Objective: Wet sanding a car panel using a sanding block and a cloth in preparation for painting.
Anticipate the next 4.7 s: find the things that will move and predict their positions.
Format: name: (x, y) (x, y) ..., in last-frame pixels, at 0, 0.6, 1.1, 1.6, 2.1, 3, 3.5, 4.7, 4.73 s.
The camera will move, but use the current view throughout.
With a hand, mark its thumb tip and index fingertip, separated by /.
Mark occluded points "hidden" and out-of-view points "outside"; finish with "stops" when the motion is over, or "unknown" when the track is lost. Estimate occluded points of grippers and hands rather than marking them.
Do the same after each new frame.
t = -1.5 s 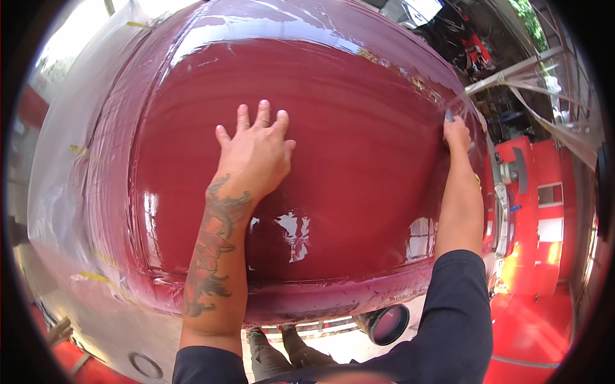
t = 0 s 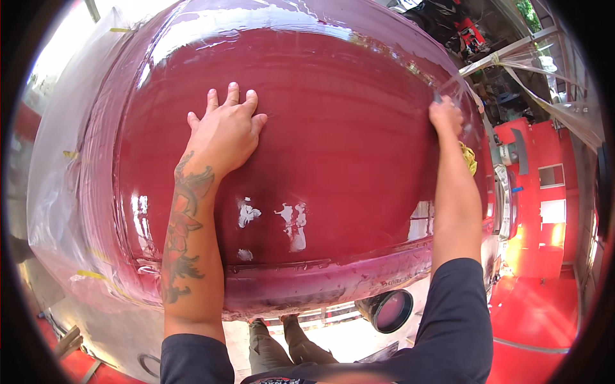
dark sanding block with sandpaper: (439, 99) (437, 116) (385, 177) (300, 220) (280, 232) (440, 135) (404, 141) (456, 113) (460, 114)
left hand: (259, 116)/(248, 94) (246, 110)/(248, 87) (230, 113)/(232, 90) (246, 110)/(242, 93) (251, 111)/(246, 97) (266, 104)/(261, 92) (259, 112)/(241, 89) (270, 161)/(253, 97) (271, 162)/(254, 97)
right hand: (436, 102)/(444, 99) (432, 119)/(442, 114) (392, 197)/(389, 177) (325, 238)/(301, 225) (304, 251)/(278, 241) (433, 142)/(439, 130) (402, 150)/(408, 134) (453, 116)/(458, 110) (451, 113)/(457, 109)

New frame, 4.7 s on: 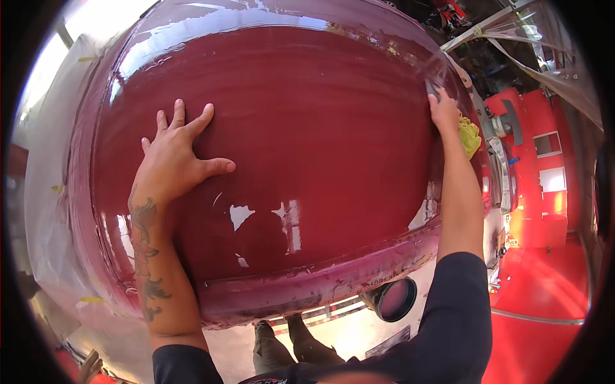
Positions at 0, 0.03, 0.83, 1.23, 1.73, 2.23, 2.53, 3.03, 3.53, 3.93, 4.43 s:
dark sanding block with sandpaper: (433, 90) (437, 91) (423, 73) (193, 60) (216, 125) (182, 203) (163, 229) (170, 230) (162, 225) (123, 239) (115, 241)
left hand: (227, 172)/(203, 109) (228, 173)/(204, 109) (224, 176)/(201, 108) (223, 175)/(197, 112) (159, 72)/(156, 75) (114, 293)/(103, 285) (126, 297)/(108, 284) (129, 297)/(108, 283) (126, 299)/(107, 285) (124, 303)/(105, 287) (122, 306)/(105, 287)
right hand: (430, 94)/(435, 87) (428, 91)/(435, 85) (416, 70)/(420, 67) (207, 67)/(205, 50) (205, 149)/(192, 126) (188, 222)/(178, 194) (174, 242)/(154, 222) (181, 240)/(154, 218) (177, 244)/(150, 215) (137, 250)/(117, 240) (130, 253)/(113, 245)

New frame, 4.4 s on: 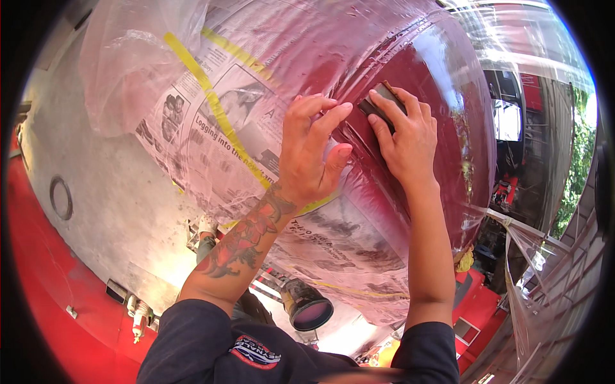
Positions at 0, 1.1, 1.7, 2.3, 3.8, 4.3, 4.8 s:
dark sanding block with sandpaper: (381, 106) (385, 90) (410, 59) (395, 76) (424, 38) (399, 66) (404, 180)
left hand: (353, 147)/(345, 107) (356, 149)/(349, 109) (358, 152)/(353, 111) (356, 154)/(348, 113) (355, 158)/(343, 116) (359, 146)/(354, 107) (357, 135)/(354, 99)
right hand: (371, 123)/(369, 100) (382, 104)/(379, 81) (406, 72)/(405, 54) (392, 88)/(389, 67) (424, 41)/(421, 30) (395, 75)/(393, 58) (392, 189)/(393, 169)

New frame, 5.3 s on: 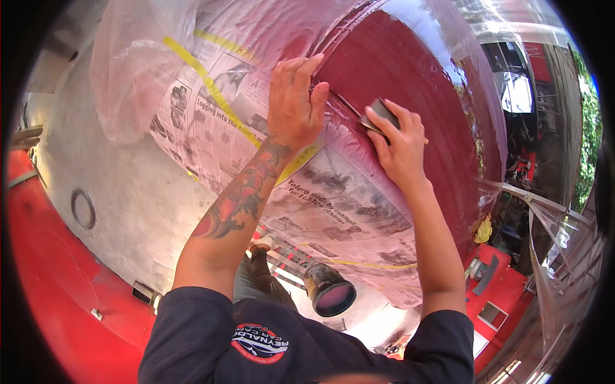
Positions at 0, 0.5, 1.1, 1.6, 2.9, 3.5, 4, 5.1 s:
dark sanding block with sandpaper: (381, 118) (382, 121) (424, 177) (421, 163) (423, 184) (403, 147) (466, 193) (386, 79)
left hand: (327, 82)/(320, 56) (325, 82)/(319, 56) (320, 78)/(316, 55) (327, 84)/(320, 57) (388, 120)/(381, 91) (389, 122)/(386, 94) (379, 119)/(376, 92) (377, 128)/(369, 92)
right hand: (372, 131)/(368, 110) (371, 133)/(368, 112) (418, 187)/(422, 171) (414, 175)/(422, 161) (420, 200)/(427, 190) (398, 167)/(407, 155) (459, 192)/(469, 191) (382, 96)/(392, 83)

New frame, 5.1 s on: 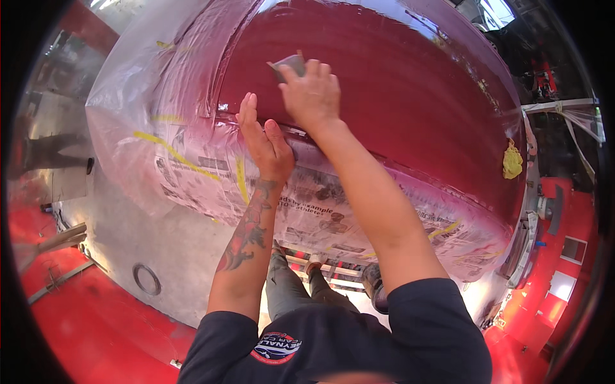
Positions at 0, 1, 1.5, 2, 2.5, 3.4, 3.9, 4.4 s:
dark sanding block with sandpaper: (290, 69) (444, 65) (319, 7) (397, 12) (390, 2) (283, 30) (288, 1) outside
left hand: (272, 120)/(255, 96) (292, 118)/(276, 94) (284, 118)/(266, 94) (294, 123)/(276, 99) (292, 126)/(273, 100) (299, 129)/(279, 103) (303, 129)/(285, 99) (303, 130)/(286, 101)
right hand: (297, 85)/(299, 69) (433, 61)/(443, 56) (315, 15)/(321, 8) (392, 13)/(402, 11) outside (290, 45)/(280, 31) (294, 15)/(287, 4) (291, 2)/outside

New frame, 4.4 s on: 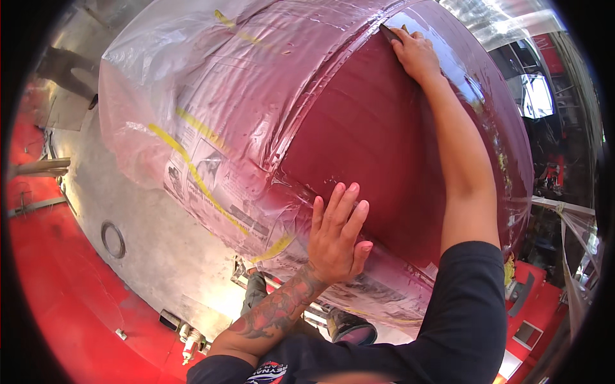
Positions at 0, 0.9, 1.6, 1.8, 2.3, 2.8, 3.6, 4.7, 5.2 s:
dark sanding block with sandpaper: (392, 36) (368, 195) (397, 84) (400, 37) (494, 151) (487, 140) (476, 182) (383, 210) (463, 220)
left hand: (369, 241)/(364, 201) (365, 240)/(357, 203) (363, 237)/(355, 197) (351, 233)/(338, 192) (351, 232)/(340, 192) (345, 218)/(334, 179) (350, 210)/(341, 172) (350, 213)/(344, 174) (360, 238)/(362, 199)
right hand: (387, 49)/(384, 34) (371, 201)/(362, 179) (393, 108)/(394, 87) (407, 46)/(410, 40) (493, 149)/(497, 151) (482, 144)/(488, 138) (467, 187)/(476, 178) (381, 228)/(380, 210) (448, 219)/(458, 213)

